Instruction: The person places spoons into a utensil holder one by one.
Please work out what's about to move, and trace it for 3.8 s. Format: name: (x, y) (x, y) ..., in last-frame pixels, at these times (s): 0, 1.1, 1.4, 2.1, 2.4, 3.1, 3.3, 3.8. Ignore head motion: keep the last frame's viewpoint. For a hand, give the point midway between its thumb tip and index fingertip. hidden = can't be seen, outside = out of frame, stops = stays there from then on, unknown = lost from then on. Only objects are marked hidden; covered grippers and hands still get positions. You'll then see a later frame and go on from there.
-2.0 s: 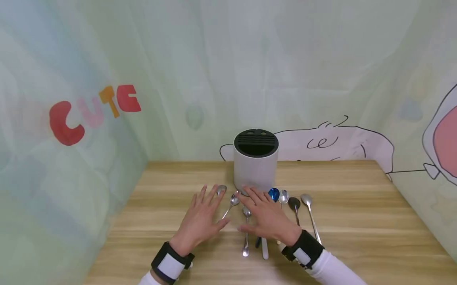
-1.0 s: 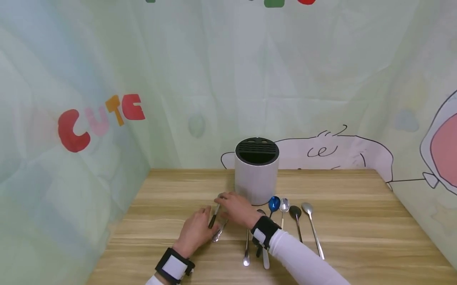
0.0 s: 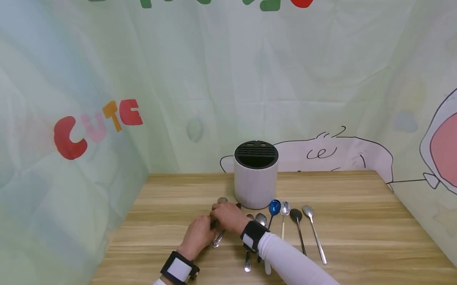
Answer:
black-handled spoon: (216, 215) (216, 202) (217, 200) (225, 199) (229, 201) (242, 201) (246, 198) (250, 186)
left hand: (206, 228) (207, 216) (210, 209) (219, 208) (222, 209) (234, 204) (237, 199) (242, 188)
right hand: (207, 219) (206, 199) (213, 192) (216, 188) (220, 192) (232, 194) (236, 190) (241, 178)

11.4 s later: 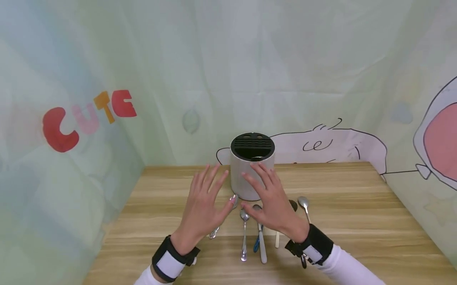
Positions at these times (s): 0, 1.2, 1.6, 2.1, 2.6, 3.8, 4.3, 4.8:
short silver spoon with ornate handle: (225, 217) (225, 217) (225, 217) (225, 217) (223, 219) (222, 219) (222, 218) (224, 206)
left hand: (223, 185) (216, 204) (214, 207) (213, 215) (212, 218) (210, 223) (211, 221) (213, 212)
right hand: (234, 188) (218, 203) (218, 204) (217, 206) (217, 210) (216, 213) (216, 214) (215, 204)

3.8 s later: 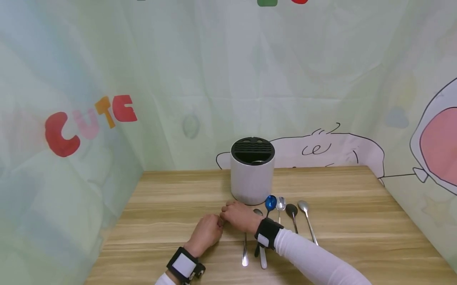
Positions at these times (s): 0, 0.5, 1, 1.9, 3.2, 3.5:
short silver spoon with ornate handle: (222, 223) (223, 222) (225, 210) (230, 195) (245, 171) hidden
left hand: (210, 227) (211, 225) (213, 216) (221, 201) (237, 176) unknown
right hand: (216, 218) (216, 218) (216, 208) (224, 184) (237, 167) unknown

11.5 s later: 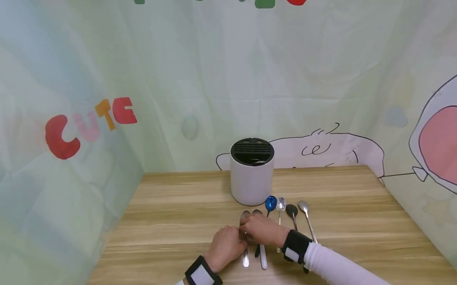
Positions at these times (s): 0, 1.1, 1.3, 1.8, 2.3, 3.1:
slender silver spoon: (245, 238) (241, 239) (241, 237) (239, 227) (239, 224) (242, 200)
left hand: (232, 241) (230, 246) (229, 242) (230, 231) (234, 226) (235, 208)
right hand: (234, 233) (233, 234) (234, 231) (236, 219) (234, 214) (235, 197)

